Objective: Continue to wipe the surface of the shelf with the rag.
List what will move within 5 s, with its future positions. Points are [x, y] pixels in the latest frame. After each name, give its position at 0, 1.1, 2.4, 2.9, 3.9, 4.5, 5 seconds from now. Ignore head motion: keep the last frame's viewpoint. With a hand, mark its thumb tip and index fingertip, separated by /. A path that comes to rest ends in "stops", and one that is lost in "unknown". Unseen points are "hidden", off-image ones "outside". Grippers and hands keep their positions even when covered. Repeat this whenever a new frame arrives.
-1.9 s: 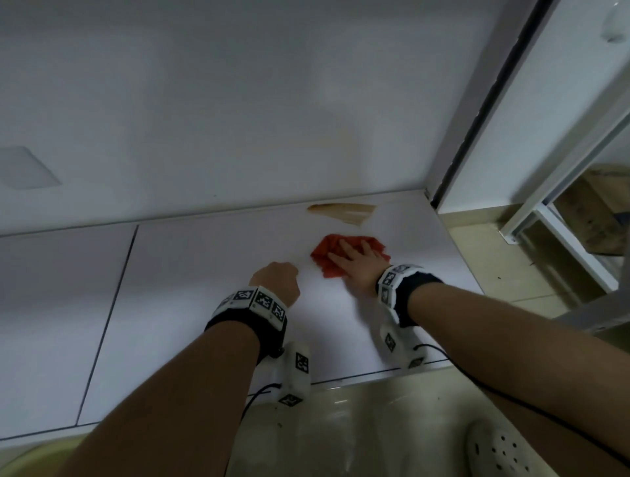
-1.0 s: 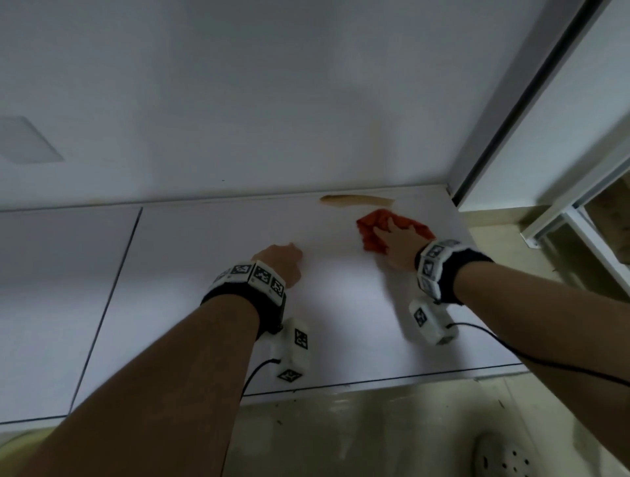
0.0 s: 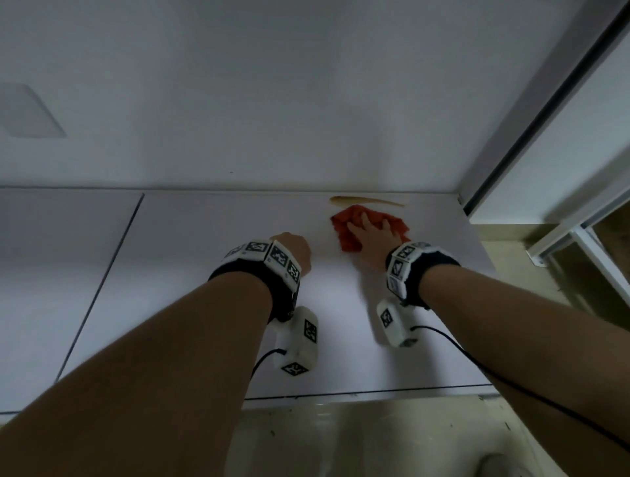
red rag: [364, 225] [383, 203] [278, 218] [378, 225] [456, 233] [317, 299] [275, 380]
left hand: [295, 261]/[297, 257] [264, 249]/[280, 234] [240, 246]/[254, 242] [248, 250]/[253, 248] [322, 246]/[331, 235] [242, 294]/[261, 277] [235, 355]/[253, 335]
right hand: [354, 253]/[350, 221] [357, 213]/[368, 198] [260, 229]/[260, 219] [359, 240]/[348, 228] [441, 256]/[438, 226] [313, 348]/[285, 301] [290, 428]/[255, 397]

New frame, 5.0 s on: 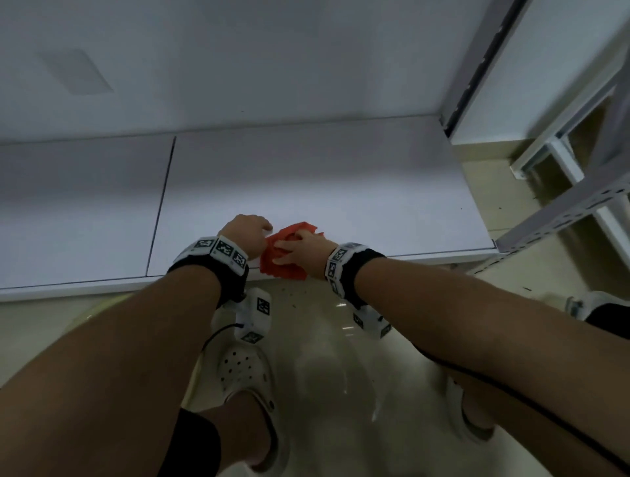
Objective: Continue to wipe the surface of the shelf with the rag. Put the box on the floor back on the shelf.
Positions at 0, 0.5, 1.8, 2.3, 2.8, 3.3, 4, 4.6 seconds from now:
red rag: [288, 249] [370, 250] [442, 183] [411, 184] [363, 207] [322, 233] [135, 249] [93, 313]
left hand: [261, 232]/[272, 224] [286, 238]/[300, 230] [316, 204]/[318, 201] [313, 198]/[321, 198] [311, 209]/[320, 199] [269, 217]/[285, 196] outside outside
right hand: [300, 274]/[277, 261] [396, 274]/[364, 260] [433, 197]/[428, 170] [403, 202]/[395, 168] [356, 222]/[344, 194] [317, 246]/[305, 229] [11, 315]/[18, 261] outside

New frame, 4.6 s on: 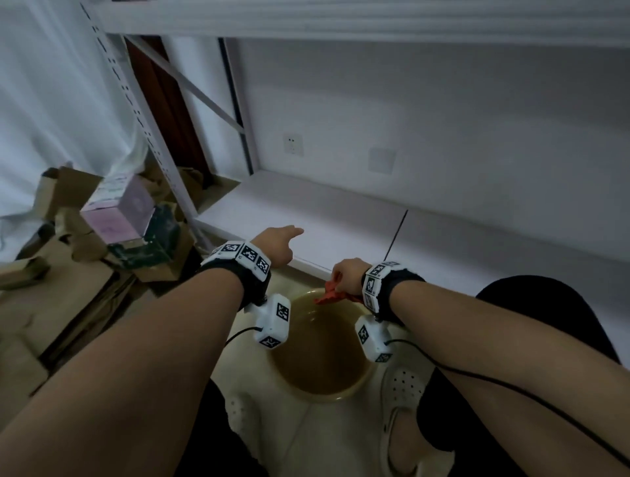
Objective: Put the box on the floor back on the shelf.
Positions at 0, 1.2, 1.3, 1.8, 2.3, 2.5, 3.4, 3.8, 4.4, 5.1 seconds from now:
red rag: [332, 293] [335, 350] stops
pink box with white label: [118, 208] [118, 208] [118, 208] [120, 198] [187, 173] [221, 181] [398, 232] [453, 241] [461, 247] [461, 237]
left hand: [284, 247]/[299, 225] [125, 197]/[92, 177] [133, 199]/[91, 184] [122, 203]/[89, 194] [178, 188]/[142, 155] [212, 191]/[179, 158] [354, 218]/[347, 193] [388, 224]/[382, 202] [395, 227]/[391, 206] [317, 221]/[314, 198]
right hand: [330, 292]/[334, 285] [197, 211]/[194, 214] [189, 208]/[187, 211] [203, 208]/[197, 208] [217, 192]/[228, 190] [231, 188]/[246, 190] [393, 221]/[404, 244] [454, 232]/[453, 251] [467, 245]/[460, 254] [388, 208]/[400, 207]

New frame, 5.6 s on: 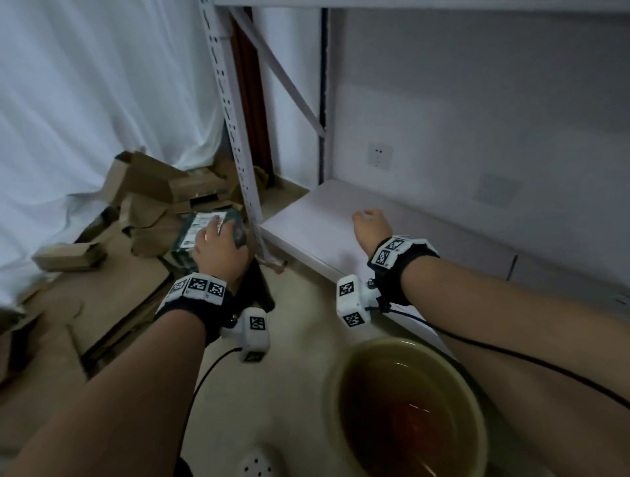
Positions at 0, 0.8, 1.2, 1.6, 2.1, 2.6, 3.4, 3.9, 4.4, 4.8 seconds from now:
dark green box with white label: [205, 236] [209, 235] [208, 235] [227, 228] [346, 216] [453, 252] [533, 303] [536, 303] [544, 299] [544, 299]
left hand: [242, 247]/[228, 220] [228, 246]/[189, 235] [232, 246]/[192, 235] [240, 236]/[206, 221] [358, 230]/[326, 201] [436, 271]/[434, 228] [462, 287]/[464, 260] [442, 285]/[442, 259] [293, 271]/[291, 258] [203, 283]/[199, 286]
right hand: [352, 212]/[359, 212] [298, 217]/[304, 224] [298, 219]/[301, 229] [306, 226]/[312, 238] [359, 214]/[369, 219] [469, 250]/[462, 262] [558, 302]/[555, 307] [562, 279]/[578, 277] [410, 246]/[419, 241] [308, 234]/[317, 230]

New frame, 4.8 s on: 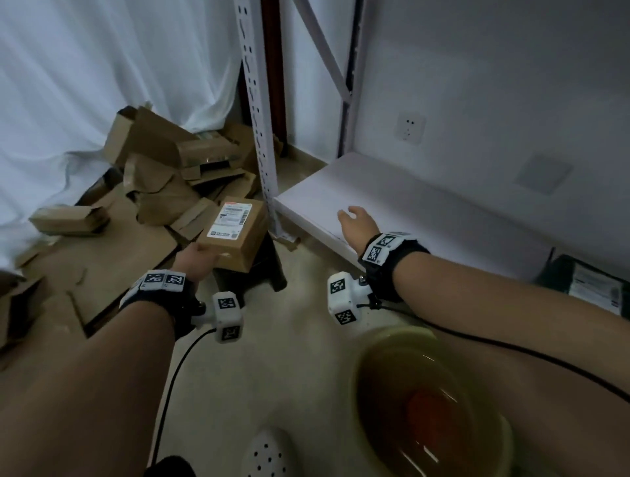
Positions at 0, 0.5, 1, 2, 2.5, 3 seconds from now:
brown cardboard box with white label: [233, 232] [236, 235] [242, 233] [379, 217] [483, 259] [479, 270]
left hand: [216, 259]/[211, 261] [215, 240]/[194, 242] [215, 232]/[211, 240] [390, 198]/[372, 205] [522, 242]/[515, 258] [511, 268]/[494, 264]
right hand: [339, 211]/[347, 207] [254, 225]/[257, 233] [251, 223]/[251, 233] [489, 242]/[473, 252] outside outside

